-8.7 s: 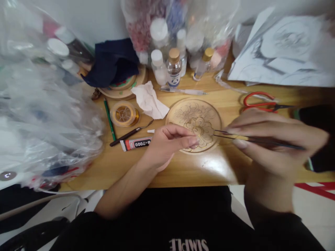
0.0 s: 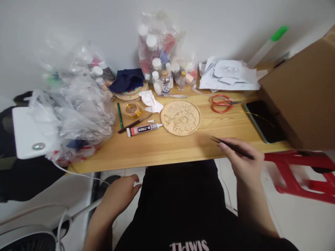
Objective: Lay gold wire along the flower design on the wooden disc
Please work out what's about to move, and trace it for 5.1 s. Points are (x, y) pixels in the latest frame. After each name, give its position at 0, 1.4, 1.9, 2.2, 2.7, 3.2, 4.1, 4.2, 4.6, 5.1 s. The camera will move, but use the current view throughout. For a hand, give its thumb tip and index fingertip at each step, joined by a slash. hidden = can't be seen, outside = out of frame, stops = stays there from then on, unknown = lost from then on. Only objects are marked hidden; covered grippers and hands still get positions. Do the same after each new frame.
black tweezers: (233, 148) (233, 135) (233, 135) (233, 135) (233, 135) (234, 134) (229, 130) stops
B-7000 glue tube: (143, 129) (143, 129) (143, 129) (143, 129) (143, 129) (158, 126) (156, 136) (169, 149) (192, 157) (216, 115)
right hand: (219, 144)/(219, 140) (224, 131)/(225, 124) (224, 132)/(225, 124) (224, 131)/(225, 124) (224, 130)/(225, 125) (226, 131)/(226, 124) (218, 138)/(211, 124) (196, 145)/(186, 134) (182, 141)/(179, 127) (199, 105)/(198, 107)

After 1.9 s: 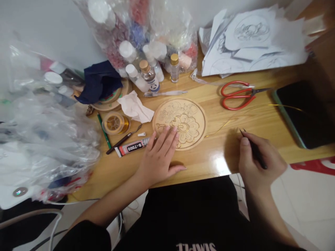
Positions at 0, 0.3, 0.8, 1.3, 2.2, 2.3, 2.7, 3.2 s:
black tweezers: (254, 149) (253, 148) (253, 149) (256, 147) (247, 135) stops
B-7000 glue tube: (133, 146) (133, 146) (133, 146) (151, 140) (150, 156) (168, 174) (196, 191) (231, 141)
left hand: (187, 165)/(179, 134) (188, 163)/(179, 132) (189, 162)/(179, 133) (155, 146)/(152, 133) (145, 165)/(146, 154) (162, 172)/(165, 161) (174, 169)/(176, 162) (169, 145)/(163, 150)
right hand: (240, 142)/(242, 133) (240, 142)/(241, 133) (241, 142)/(242, 134) (243, 143)/(244, 133) (232, 160)/(223, 148) (200, 175)/(185, 174) (181, 176)/(173, 166) (202, 128)/(200, 124)

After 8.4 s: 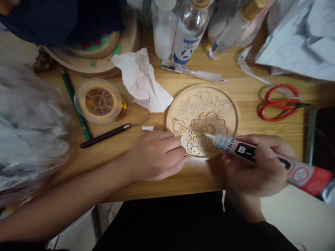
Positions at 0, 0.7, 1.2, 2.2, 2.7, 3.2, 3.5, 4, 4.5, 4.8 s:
B-7000 glue tube: (270, 162) outside (321, 229) hidden hidden hidden hidden hidden hidden hidden
left hand: (188, 155)/(177, 158) (153, 144)/(150, 135) (146, 162)/(147, 157) unknown

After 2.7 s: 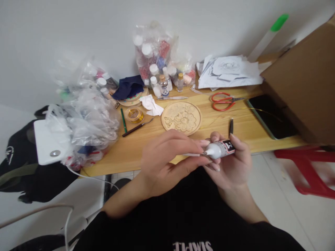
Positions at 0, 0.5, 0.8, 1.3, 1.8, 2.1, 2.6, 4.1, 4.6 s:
B-7000 glue tube: (222, 149) (234, 149) (240, 150) (264, 164) (276, 162) (271, 162) (268, 164) (269, 164) (263, 161)
small white glue cap: (192, 154) (193, 154) (188, 149) (195, 146) (204, 139) (204, 139) (199, 140) (198, 166) (196, 164)
left hand: (208, 159)/(208, 155) (206, 157)/(208, 153) (220, 170)/(207, 138) (208, 146)/(211, 150) (200, 154)/(203, 157) (213, 149)/(210, 149) (226, 149)/(218, 142) (218, 142)/(214, 150) (216, 159)/(217, 165)
right hand: (232, 134)/(215, 143) (243, 135)/(221, 143) (249, 135)/(223, 142) (260, 155)/(236, 148) (281, 153)/(260, 144) (280, 152)/(257, 145) (273, 156)/(250, 147) (269, 155)/(242, 156) (261, 153)/(238, 153)

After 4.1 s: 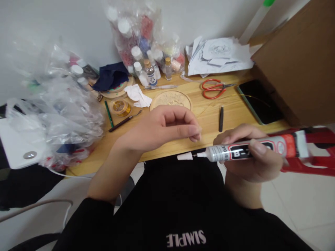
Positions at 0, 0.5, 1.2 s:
B-7000 glue tube: (255, 149) (249, 146) (244, 142)
small white glue cap: (185, 157) (183, 154) (182, 151)
left hand: (204, 129)/(200, 138) (203, 148)/(204, 154) (198, 134)/(199, 143)
right hand: (256, 139)/(229, 143) (248, 138)/(225, 140) (242, 135)/(222, 137)

